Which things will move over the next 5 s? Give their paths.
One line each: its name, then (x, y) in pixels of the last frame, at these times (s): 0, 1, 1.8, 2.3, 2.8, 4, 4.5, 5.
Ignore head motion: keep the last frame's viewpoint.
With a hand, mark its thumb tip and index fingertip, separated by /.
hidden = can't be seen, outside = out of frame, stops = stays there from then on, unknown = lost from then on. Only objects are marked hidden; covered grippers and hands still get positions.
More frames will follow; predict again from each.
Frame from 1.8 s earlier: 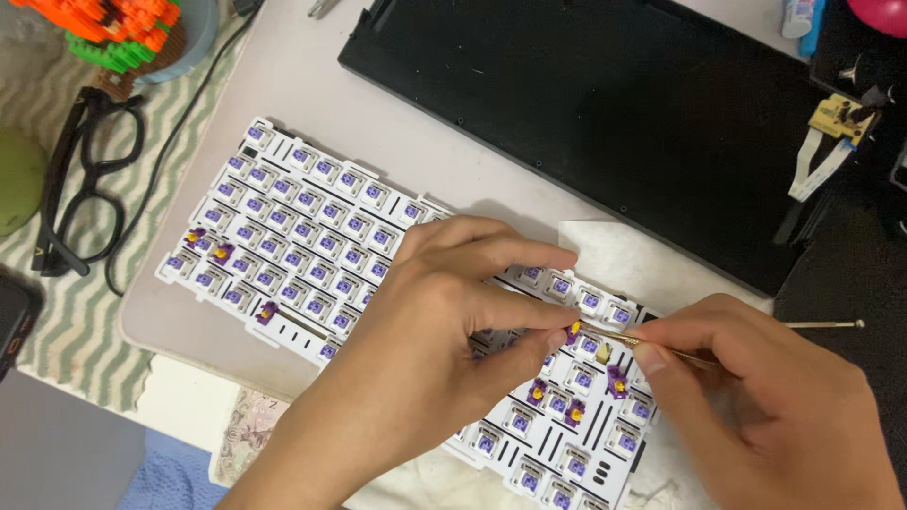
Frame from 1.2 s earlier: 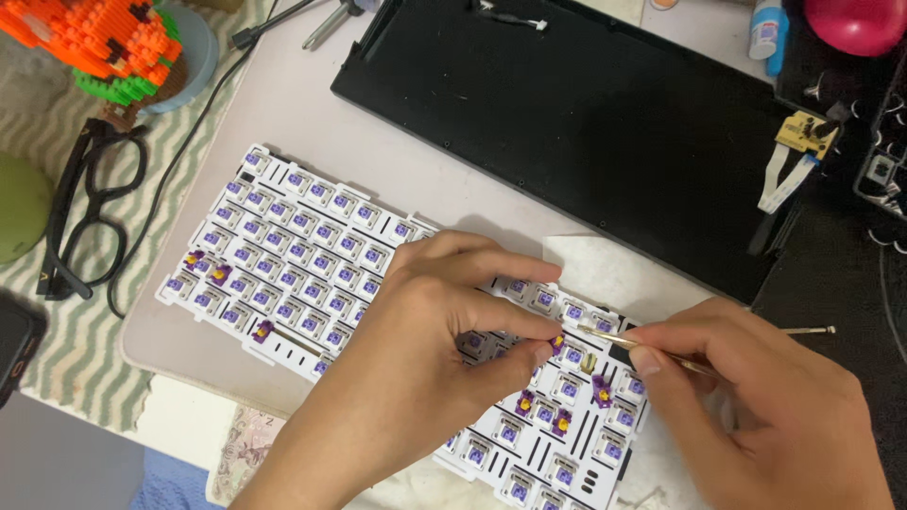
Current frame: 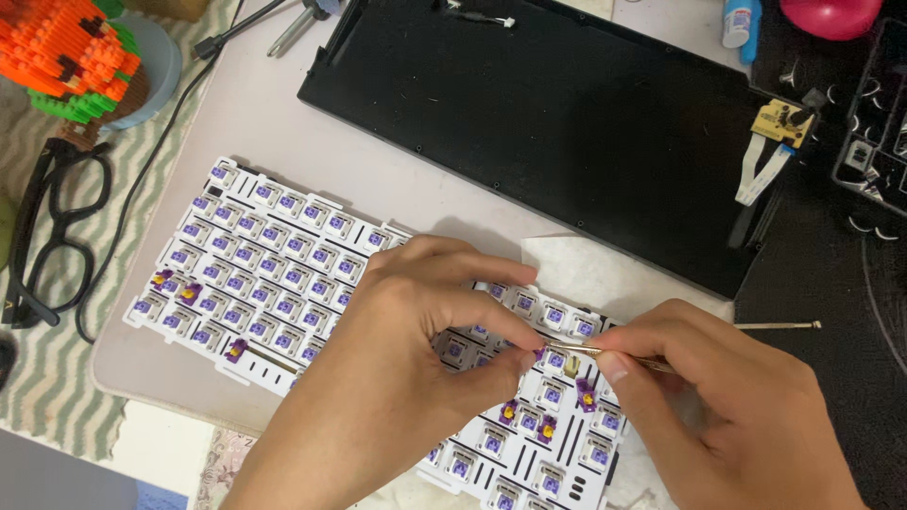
metal tweezers: (607, 354) (610, 358) (607, 360) (603, 358) (606, 359) hidden (786, 421) (667, 402)
left hand: (534, 359)/(547, 354) (547, 359)/(552, 355) (526, 347)/(542, 365) (536, 369)/(548, 362) (528, 354)/(536, 356) (526, 364)/(521, 344) (524, 362)/(522, 339) (532, 362)/(530, 358)
right hand: (610, 360)/(593, 358) (609, 364)/(596, 362) (610, 376)/(591, 362) (611, 374)/(592, 363) (614, 373)/(593, 360) (603, 438)/(611, 391) (789, 459)/(783, 397) (707, 425)/(669, 389)

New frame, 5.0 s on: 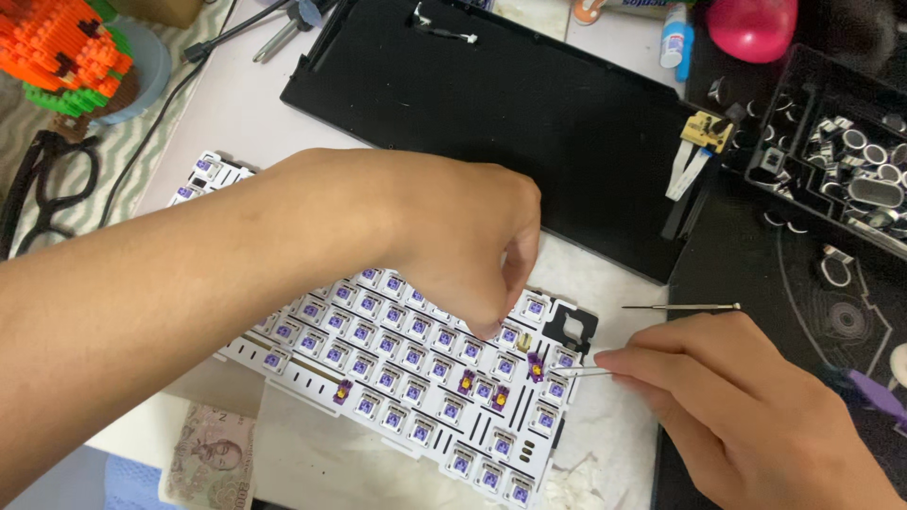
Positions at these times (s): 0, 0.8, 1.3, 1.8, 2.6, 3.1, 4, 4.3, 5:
metal tweezers: (607, 371) (598, 367) (594, 367) (590, 369) (591, 373) (589, 372) (586, 388) (587, 393) (587, 361)
purple and yellow key stabilizer: (536, 367) (533, 369) (529, 369) (528, 370) (529, 369) (529, 369) (528, 367) (530, 372) (523, 352)
left hand: (482, 329)/(481, 326) (483, 324)/(483, 328) (482, 323)/(484, 328) (480, 320)/(483, 328) (478, 315)/(481, 329) (477, 315)/(480, 326) (475, 304)/(479, 329) stops
right hand: (641, 391)/(608, 359) (626, 383)/(595, 357) (617, 384)/(589, 355) (612, 387)/(588, 357) (612, 390)/(587, 363) (616, 395)/(596, 365) (610, 388)/(594, 404) (618, 404)/(596, 404) (599, 372)/(579, 361)

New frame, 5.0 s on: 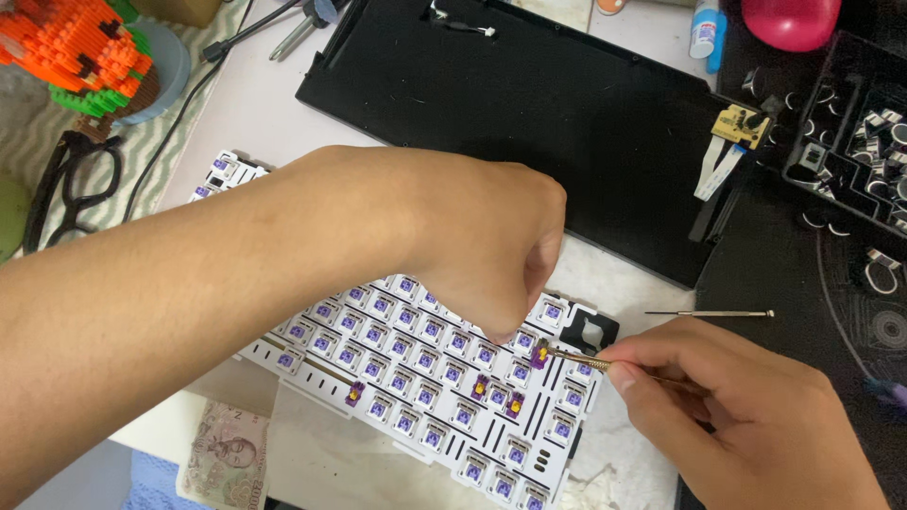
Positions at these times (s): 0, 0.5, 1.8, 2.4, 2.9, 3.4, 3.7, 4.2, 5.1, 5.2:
metal tweezers: (607, 366) (609, 370) (614, 356) (604, 337) (597, 342) (594, 344) (594, 345) (592, 354) (592, 364) (591, 364)
right hand: (619, 377)/(598, 365) (621, 381)/(602, 368) (632, 367)/(608, 352) (619, 348)/(597, 330) (605, 354)/(580, 334) (609, 354)/(582, 337) (610, 352)/(580, 335) (606, 366)/(577, 342) (596, 370)/(583, 363) (592, 375)/(579, 365)

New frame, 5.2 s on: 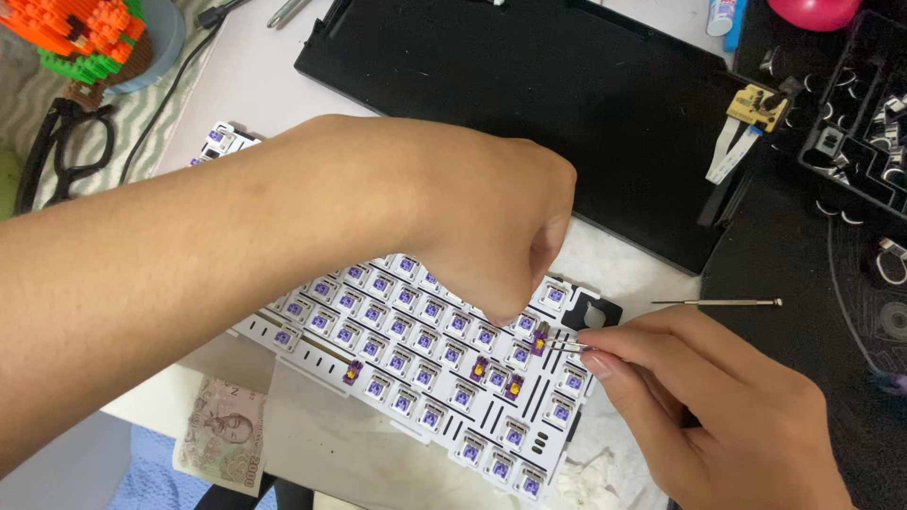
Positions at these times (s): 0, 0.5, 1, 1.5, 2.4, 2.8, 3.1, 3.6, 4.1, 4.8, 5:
metal tweezers: (595, 347) (586, 352) (599, 357) (585, 354) (613, 345) (615, 346) (613, 348) (609, 348) (609, 348) (580, 339) (578, 338)
purple and yellow key stabilizer: (539, 343) (537, 345) (540, 345) (542, 347) (546, 337) (545, 334) (545, 331) stops
left hand: (484, 291)/(488, 314) (484, 281)/(488, 312) (490, 287)/(493, 310) (486, 288)/(489, 315) (489, 285)/(498, 312) (490, 281)/(489, 315) (488, 283)/(491, 313) (483, 275)/(468, 282) (483, 279)/(468, 294) (475, 275)/(480, 315) (475, 299)/(488, 322)
right hand: (595, 359)/(582, 348) (591, 370)/(586, 345) (614, 398)/(590, 336) (597, 370)/(583, 353) (601, 347)/(586, 353) (598, 344)/(587, 349) (602, 342)/(588, 355) (605, 339)/(588, 351) (603, 338)/(590, 352) (595, 346)/(590, 348) (597, 347)/(591, 346)

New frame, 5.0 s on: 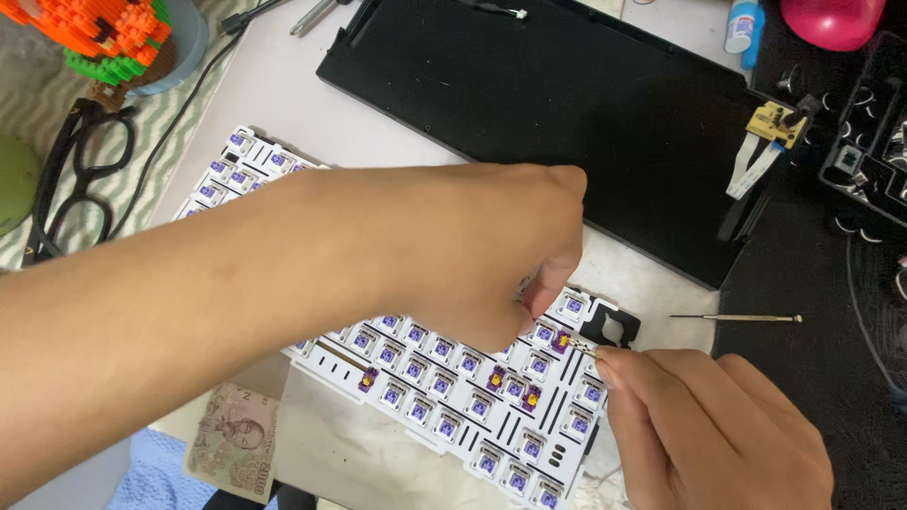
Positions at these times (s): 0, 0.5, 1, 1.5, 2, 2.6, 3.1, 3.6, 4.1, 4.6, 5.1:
metal tweezers: (594, 353) (593, 354) (595, 352) (596, 349) (680, 300) (640, 333) (611, 332) (599, 351) (609, 350) (632, 360) (591, 384)
left hand: (492, 311)/(504, 334) (522, 323)/(533, 318) (531, 346)/(538, 305) (563, 354)/(570, 296) (567, 361)/(561, 300) (563, 370)/(585, 358) (555, 365)/(583, 354) (558, 369)/(570, 352) (548, 367)/(566, 362) (558, 360)/(587, 345) (564, 357)/(593, 300)
right hand: (613, 362)/(607, 361) (616, 365)/(612, 367) (611, 376)/(607, 360) (632, 373)/(614, 356) (720, 322)/(679, 360) (613, 343)/(624, 327) (589, 341)/(604, 328) (586, 356)/(578, 343) (596, 359)/(592, 346) (651, 386)/(626, 340) (598, 413)/(593, 388)

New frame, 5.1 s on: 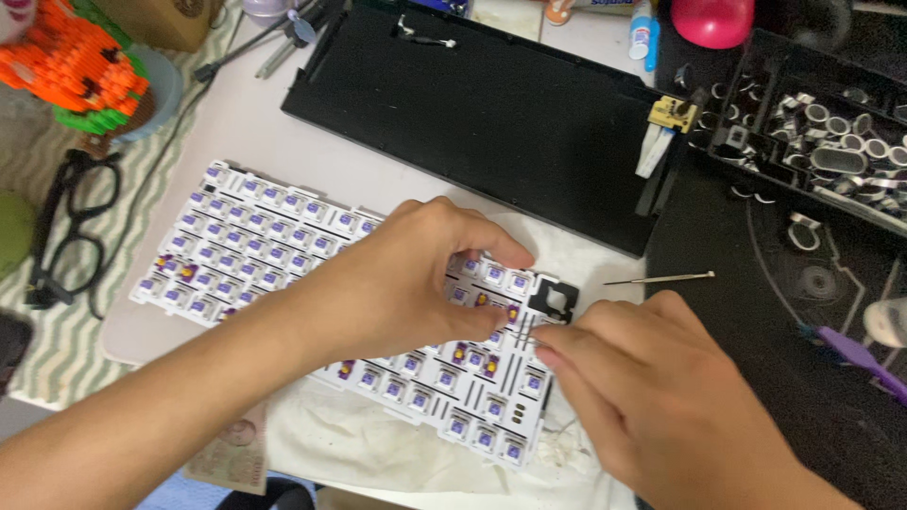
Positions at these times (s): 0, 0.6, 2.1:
metal tweezers: (536, 340) (559, 312) (656, 318)
purple and yellow key stabilizer: (512, 313) (510, 314) (510, 341)
left hand: (511, 320)/(533, 270) (497, 317)/(520, 269) (541, 413)/(508, 346)
right hand: (543, 363)/(538, 343) (533, 343)/(533, 303) (674, 334)/(639, 292)

